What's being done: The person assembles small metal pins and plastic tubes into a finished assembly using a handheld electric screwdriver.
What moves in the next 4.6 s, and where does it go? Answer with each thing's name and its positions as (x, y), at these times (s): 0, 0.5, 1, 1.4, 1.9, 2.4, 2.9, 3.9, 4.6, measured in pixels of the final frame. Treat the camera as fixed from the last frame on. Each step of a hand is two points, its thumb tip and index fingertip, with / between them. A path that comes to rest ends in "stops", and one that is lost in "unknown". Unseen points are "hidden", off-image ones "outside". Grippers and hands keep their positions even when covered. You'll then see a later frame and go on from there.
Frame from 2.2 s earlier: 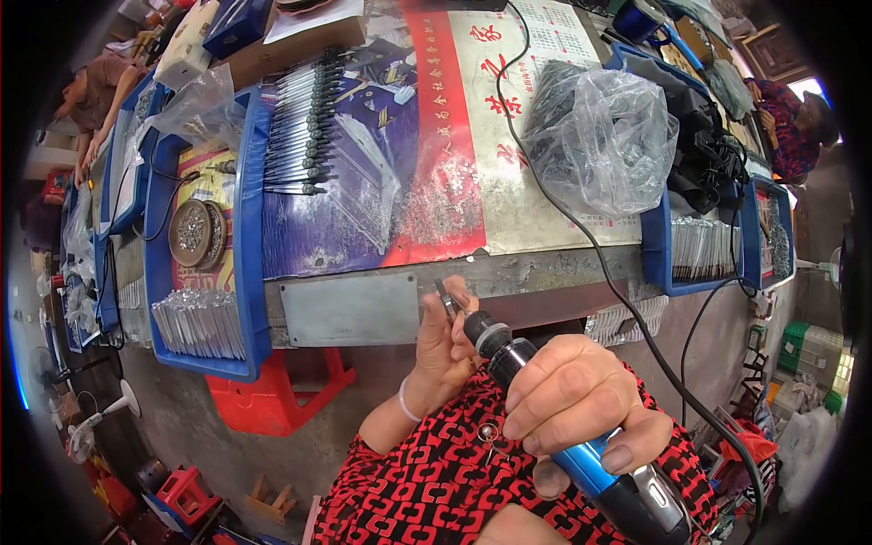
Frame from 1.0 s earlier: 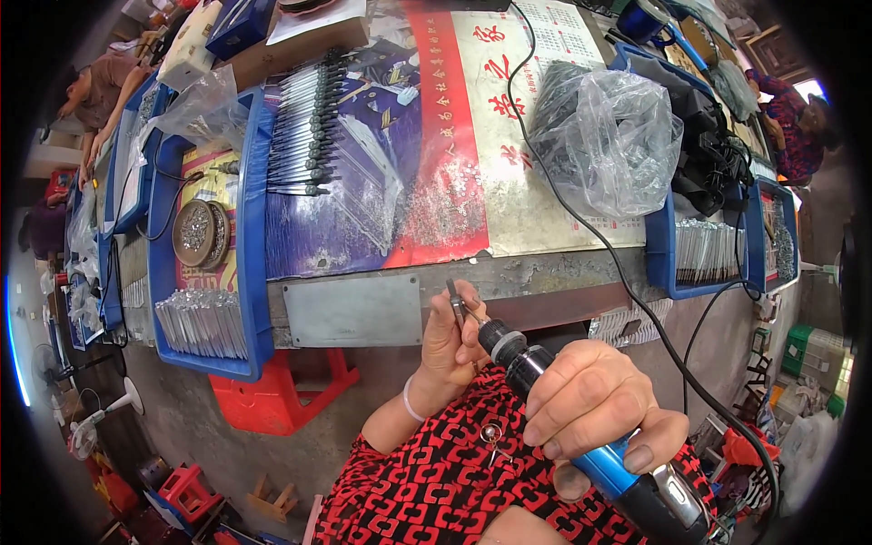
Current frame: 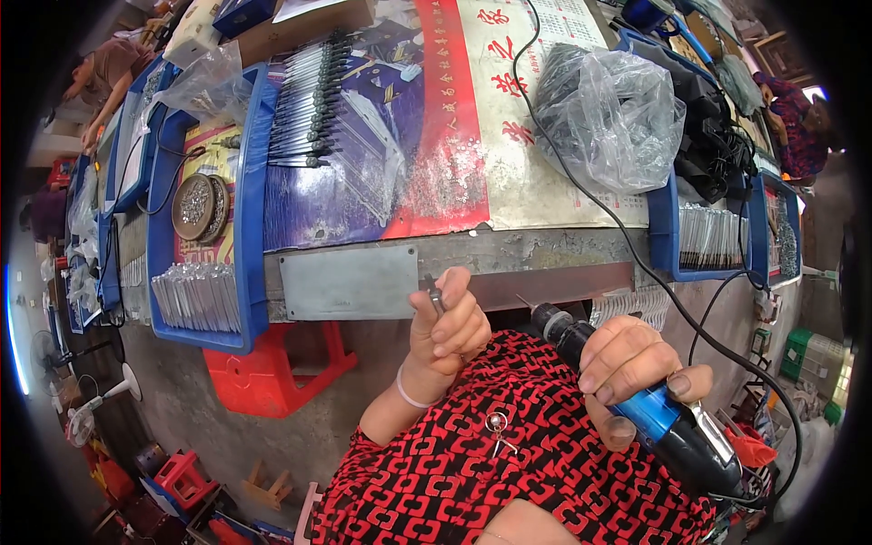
blue and black electric screwdriver: (638, 398) (542, 290) (528, 269) (521, 263) (530, 272) (533, 270) (525, 274) (598, 301) (490, 297)
metal drawing compass with dark plastic head: (436, 296) (457, 321) (460, 307) (473, 303) (482, 309) (483, 309) (482, 306) (437, 323) (463, 320)
left hand: (408, 290)/(442, 303) (447, 326)/(459, 328) (426, 292)/(470, 305) (442, 288)/(487, 300) (454, 296)/(495, 306) (456, 293)/(495, 307) (459, 299)/(495, 303) (443, 328)/(437, 330) (464, 328)/(468, 324)
right hand: (595, 432)/(671, 390) (494, 327)/(499, 278) (488, 318)/(488, 262) (488, 312)/(488, 266) (491, 324)/(486, 270) (494, 320)/(491, 270) (488, 324)/(484, 274) (533, 334)/(544, 275) (479, 330)/(472, 292)

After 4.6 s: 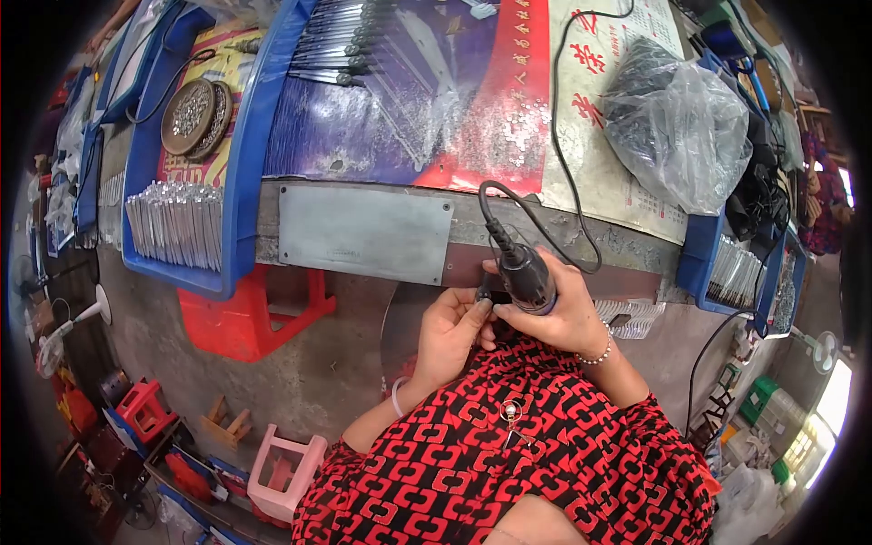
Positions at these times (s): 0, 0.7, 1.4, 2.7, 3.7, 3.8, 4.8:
blue and black electric screwdriver: (525, 277) (604, 316) (524, 370) (514, 371) (531, 359) (532, 359) (586, 239)
left hand: (483, 302)/(486, 298) (492, 298)/(508, 307) (494, 302)/(509, 313) (496, 302)/(510, 312) (497, 304)/(511, 314) (498, 304)/(511, 314) (475, 314)/(474, 286)
right hand: (505, 310)/(505, 266) (544, 345)/(579, 267) (507, 427)/(537, 380) (493, 425)/(521, 386) (509, 416)/(545, 371) (508, 415)/(544, 371) (548, 272)/(585, 208)

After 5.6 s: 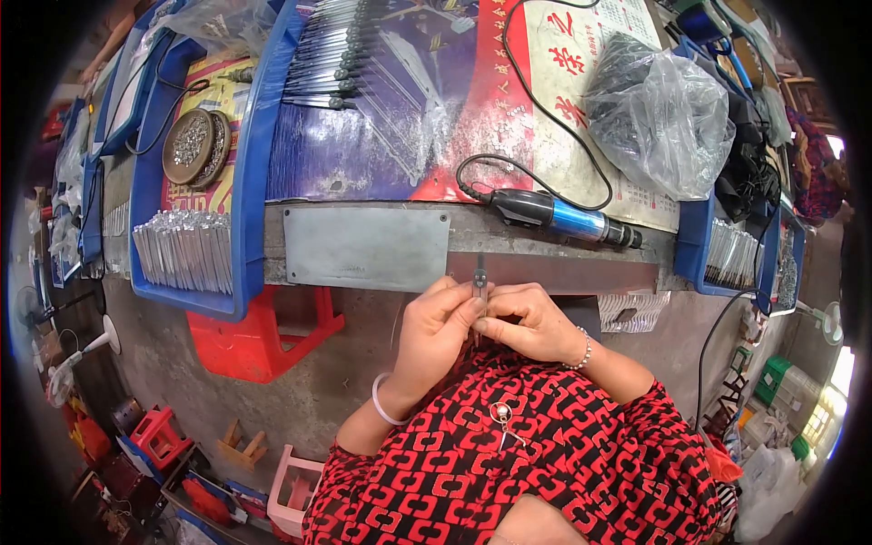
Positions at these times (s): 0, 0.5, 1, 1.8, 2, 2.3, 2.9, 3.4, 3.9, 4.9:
metal drawing compass with dark plastic head: (480, 285) (485, 293) (486, 285) (479, 291) (485, 287) (499, 306) (497, 303) (489, 288) (473, 278) (404, 263)
left hand: (478, 303)/(489, 290) (479, 313)/(488, 301) (477, 302)/(482, 283) (483, 316)/(494, 292) (481, 310)/(482, 281) (496, 316)/(495, 302) (488, 306)/(496, 302) (487, 300)/(490, 288) (474, 287)/(479, 278) (408, 272)/(409, 264)
right hand: (480, 324)/(490, 326) (480, 333)/(492, 342) (480, 321)/(486, 333) (483, 322)/(477, 325) (508, 297)/(496, 286) (516, 297)/(508, 291) (510, 295)/(506, 293) (509, 274)/(512, 279) (537, 247)/(540, 237) (239, 88)/(237, 81)

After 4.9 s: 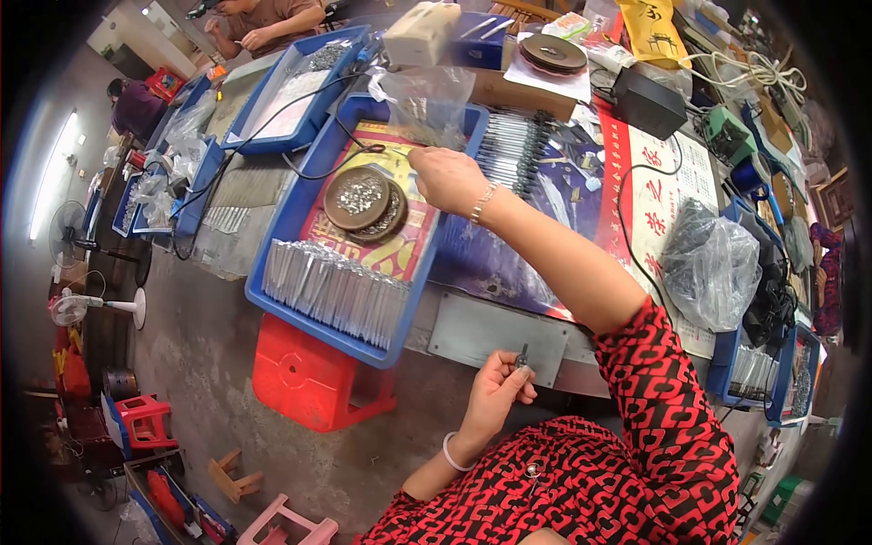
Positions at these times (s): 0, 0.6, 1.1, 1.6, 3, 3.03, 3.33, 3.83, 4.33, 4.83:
metal drawing compass with dark plastic head: (520, 361) (486, 342) (498, 340) (496, 341) (498, 345) (499, 345) (498, 347) (488, 342) (496, 341) (508, 339)
small manual screwdriver with gray and yellow handle: (411, 155) (476, 248) (553, 363) (545, 360) (546, 363) (546, 364) (543, 370) (561, 308) (489, 223) (434, 166)
left hand: (523, 368)/(523, 362) (491, 348)/(492, 340) (504, 348)/(499, 343) (503, 350)/(499, 345) (506, 352)/(501, 349) (505, 352)/(501, 349) (504, 353)/(500, 350) (490, 347)/(483, 335) (492, 354)/(490, 333) (517, 354)/(521, 341)
right hand: (422, 175)/(420, 168) (501, 262)/(487, 232) (559, 389)/(554, 353) (552, 385)/(548, 352) (553, 383)/(548, 355) (552, 382)/(548, 355) (545, 385)/(542, 360) (564, 327)/(554, 303) (413, 166)/(413, 149) (525, 370)/(527, 369)

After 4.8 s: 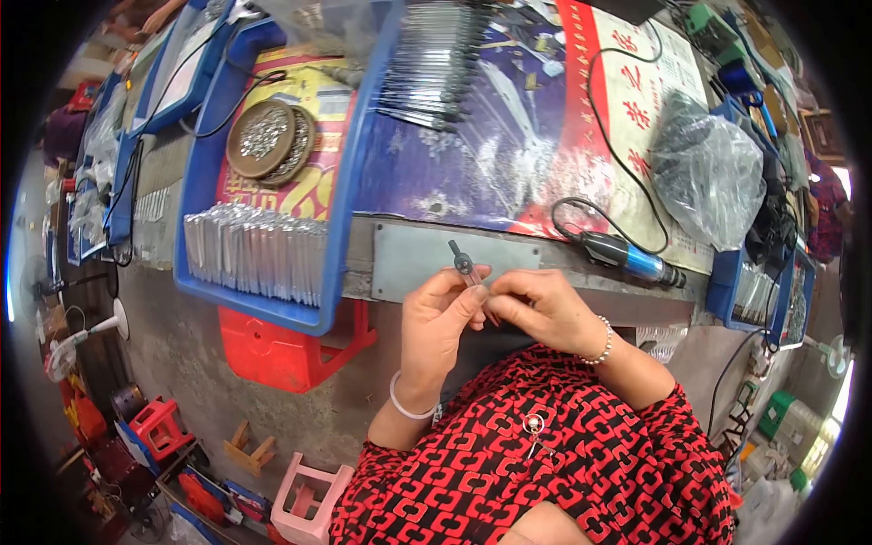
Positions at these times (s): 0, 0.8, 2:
metal drawing compass with dark plastic head: (466, 268) (519, 302) (536, 320)
left hand: (479, 288)/(483, 269) (512, 320)/(519, 313) (532, 329)/(532, 315)
right hand: (493, 305)/(496, 302) (522, 333)/(537, 344) (553, 314)/(547, 311)

